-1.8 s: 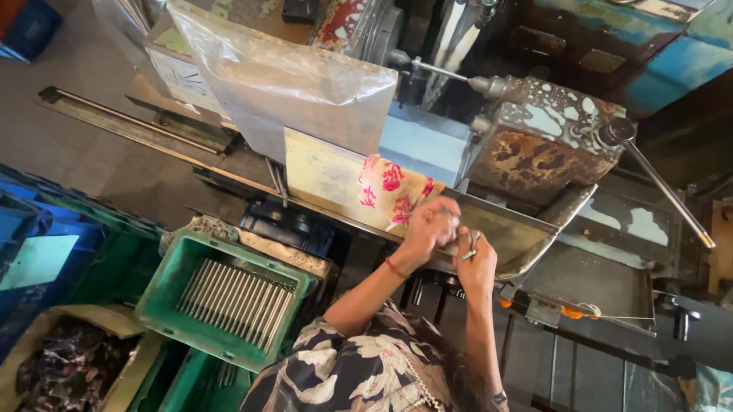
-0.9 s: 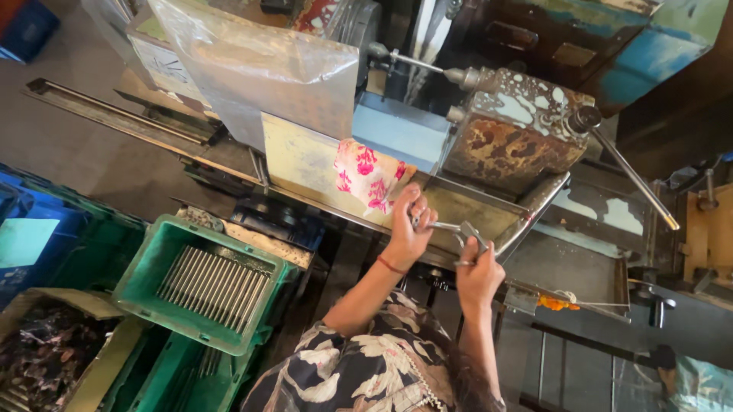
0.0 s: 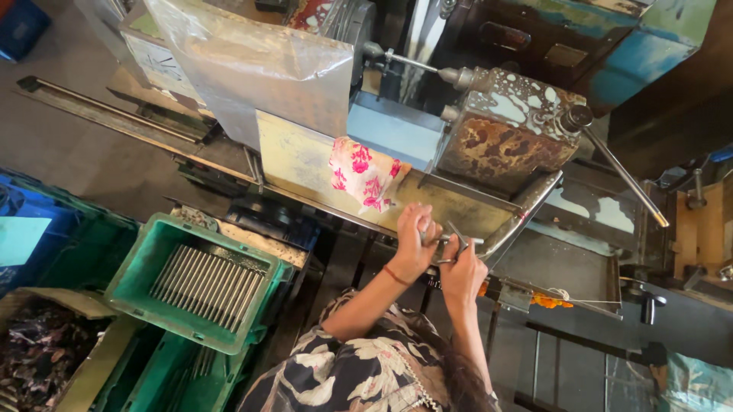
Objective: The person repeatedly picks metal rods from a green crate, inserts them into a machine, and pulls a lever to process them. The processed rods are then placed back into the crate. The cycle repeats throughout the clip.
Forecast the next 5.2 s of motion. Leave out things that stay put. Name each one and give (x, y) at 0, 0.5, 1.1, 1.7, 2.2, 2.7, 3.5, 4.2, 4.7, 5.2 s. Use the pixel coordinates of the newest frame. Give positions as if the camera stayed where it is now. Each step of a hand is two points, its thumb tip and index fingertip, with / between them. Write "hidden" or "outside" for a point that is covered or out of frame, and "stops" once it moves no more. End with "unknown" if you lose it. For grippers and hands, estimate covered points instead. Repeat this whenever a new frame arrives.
steel rod: (454, 239) (446, 235) (428, 232) (418, 237) (494, 255) (566, 272) (564, 280) (521, 281) (549, 276) (539, 268)
metal ring clamp (lathe dog): (423, 236) (417, 226) (397, 221) (384, 216) (466, 237) (544, 257) (538, 262) (502, 267) (531, 262) (523, 259)
metal snap gauge: (457, 238) (481, 247) (457, 239) (483, 189) (490, 196) stops
small handwheel with chrome crank: (645, 300) (645, 300) (645, 300) (645, 300) (645, 300) (645, 300) (645, 300) (630, 295) (623, 298) (626, 301)
left hand: (425, 208)/(415, 216) (424, 200)/(419, 202) (406, 195)/(397, 202) (392, 187)/(401, 190) (502, 236)/(512, 247) (541, 221)/(549, 235) (531, 227)/(536, 243) (495, 232)/(500, 247) (524, 228)/(528, 243) (516, 224)/(519, 239)
right hand: (453, 238)/(458, 247) (483, 249)/(481, 259) (457, 242)/(459, 247) (485, 196)/(496, 194) (520, 255)/(522, 244) (656, 334)/(659, 329) (639, 308)/(627, 303) (611, 282)/(616, 306) (591, 285)/(598, 303) (612, 297)/(611, 299)

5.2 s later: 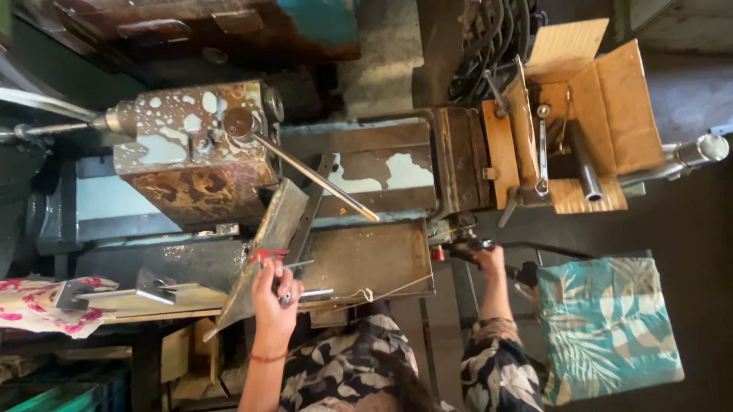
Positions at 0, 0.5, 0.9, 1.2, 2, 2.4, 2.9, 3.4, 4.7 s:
steel rod: (312, 294) (318, 286) (315, 294) (312, 296) (302, 307) (300, 307) (271, 316) (144, 352) (100, 334)
metal ring clamp (lathe dog): (286, 296) (294, 286) (291, 295) (287, 298) (276, 307) (274, 308) (246, 319) (125, 354) (261, 306)
small handwheel with chrome crank: (471, 245) (471, 244) (469, 241) (469, 242) (467, 243) (466, 243) (463, 245) (450, 270) (450, 270)
left hand: (265, 261)/(276, 275) (276, 249)/(285, 264) (270, 258)/(281, 271) (266, 262)/(278, 275) (251, 277)/(266, 287) (247, 276)/(262, 289) (217, 288)/(233, 300) (98, 324)/(114, 333) (71, 340)/(77, 332)
right hand: (464, 241)/(466, 242) (487, 232)/(481, 245) (465, 236)/(487, 249) (460, 238)/(488, 250) (460, 236)/(486, 241) (460, 237)/(483, 241) (454, 232)/(487, 227) (367, 302)/(355, 295) (255, 318)/(254, 306)

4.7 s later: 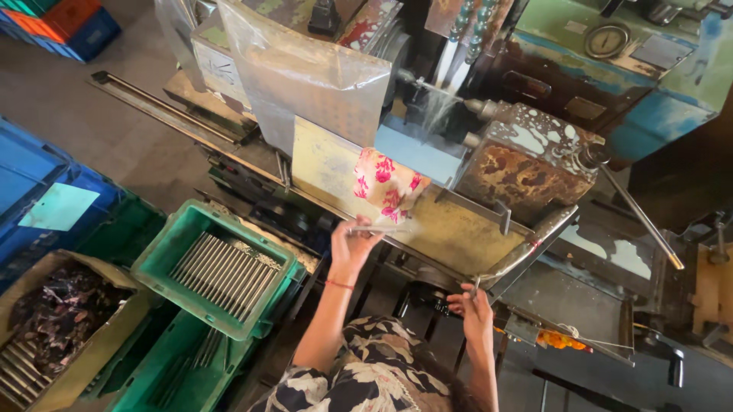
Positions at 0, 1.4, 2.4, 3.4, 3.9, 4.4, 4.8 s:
steel rod: (372, 229) (424, 265) (330, 269) hidden hidden hidden hidden
steel rod: hidden hidden hidden hidden (208, 331) (315, 288) (356, 294)
metal ring clamp (lathe dog): (474, 286) (464, 274) (410, 228) (380, 330) (355, 316) (336, 280) (369, 291)
left hand: (354, 220)/(356, 217) (443, 264)/(438, 264) (336, 274)/(325, 277) (226, 331)/(228, 336) (218, 327)/(214, 323) (323, 294)/(325, 261) (369, 297)/(369, 280)
right hand: (465, 293)/(463, 284) (471, 273)/(458, 277) (435, 241)/(433, 240) (396, 343)/(397, 341) (368, 331)/(372, 323) (360, 295)/(357, 288) (403, 310)/(395, 303)

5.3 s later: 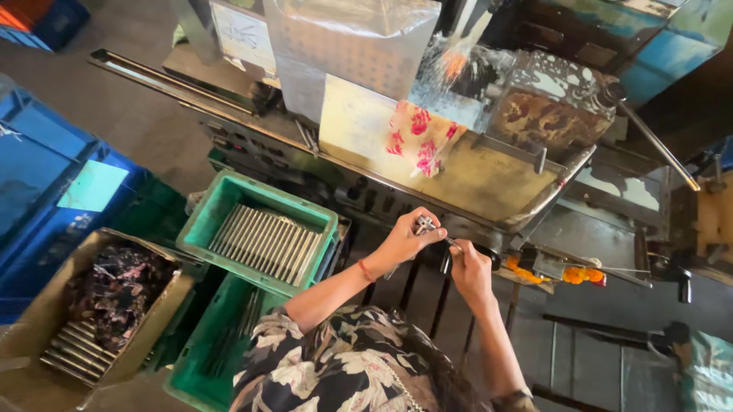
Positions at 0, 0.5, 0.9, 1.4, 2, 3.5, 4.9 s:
steel rod: (407, 250) (442, 250) (462, 260) (471, 248) (438, 201) (453, 88) (467, 68)
metal ring clamp (lathe dog): (427, 225) (452, 241) (482, 232) (490, 214) (460, 177) hidden hidden
long steel lever: (659, 145) (659, 145) (659, 145) (659, 145) (659, 145) (646, 156) (649, 154)
left hand: (445, 231)/(438, 228) (475, 251)/(465, 245) (508, 240)/(497, 238) (510, 218)/(504, 216) (479, 174)/(472, 177) (457, 41)/(451, 38) (482, 33)/(460, 32)
right hand: (453, 247)/(453, 245) (477, 265)/(479, 256) (508, 254)/(507, 246) (512, 247)/(508, 253) (480, 210)/(470, 221) (686, 169)/(681, 194) (704, 174)/(685, 196)

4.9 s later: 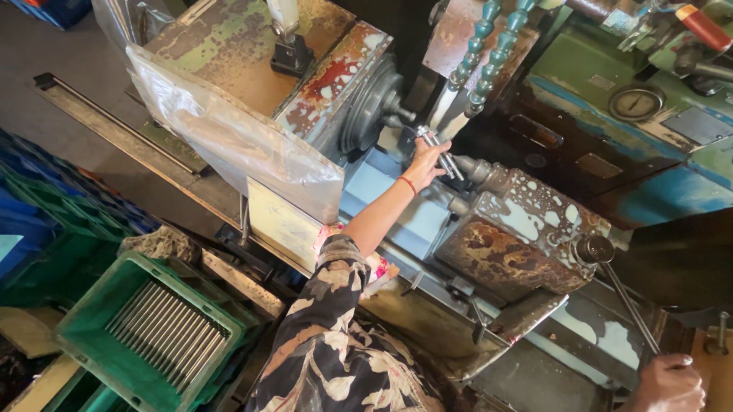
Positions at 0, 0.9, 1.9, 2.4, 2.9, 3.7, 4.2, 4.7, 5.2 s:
steel rod: (441, 156) hidden (437, 161) (396, 299) (384, 327) (397, 355) (407, 340) (413, 322) (401, 359)
steel rod: (441, 164) (427, 146) stops
metal ring clamp (lathe dog): (425, 134) hidden (416, 125) (372, 278) (366, 313) (368, 334) (378, 326) (379, 305) (394, 355)
metal snap gauge: (479, 322) (479, 322) (479, 322) (432, 321) (389, 342) (418, 369) (424, 374) (416, 391) (418, 375)
long steel lever: (633, 314) (631, 315) (637, 329) stops
left hand: (459, 136)/(438, 124) (432, 124)/(409, 114) (429, 118)/(430, 137) (374, 251)/(378, 247) (383, 298)/(381, 292) (380, 316)/(374, 312) (383, 296)/(373, 310) (386, 279)/(376, 293) (412, 333)/(400, 331)
right hand: (694, 362)/(665, 378) (682, 357)/(668, 368) (510, 324)/(515, 319) (441, 313)/(440, 309) (400, 321)/(399, 332) (424, 352)/(426, 362) (428, 363)/(431, 372) (428, 382)/(428, 383) (419, 351)/(422, 360)

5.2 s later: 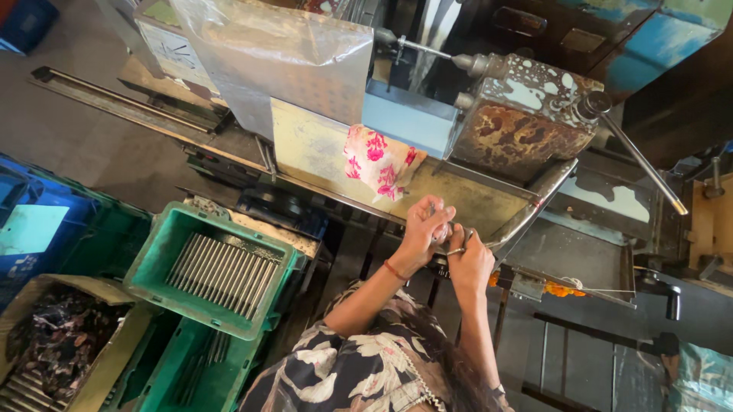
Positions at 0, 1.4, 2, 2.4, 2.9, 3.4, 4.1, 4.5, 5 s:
steel rod: (443, 233) (402, 198) (420, 243) (518, 274) (535, 268) (512, 275) (506, 269) (497, 264) (434, 236)
metal ring clamp (lathe dog): (436, 232) (368, 192) (410, 207) (508, 237) (519, 236) (492, 246) (485, 238) (476, 234) (425, 209)
metal snap gauge: (463, 238) (498, 225) (496, 179) stops
left hand: (449, 208)/(438, 211) (366, 178)/(371, 182) (432, 211)/(439, 203) (529, 236)/(534, 239) (535, 233)/(537, 238) (505, 239)/(507, 244) (498, 232)/(500, 237) (490, 227)/(492, 233) (441, 207)/(445, 212)
right hand: (457, 227)/(460, 239) (507, 221)/(504, 232) (479, 204)/(480, 189) (545, 250)/(547, 235) (666, 282)/(678, 285) (642, 273)/(643, 283) (620, 275)/(662, 299) (627, 278)/(674, 296) (535, 285)/(525, 285)

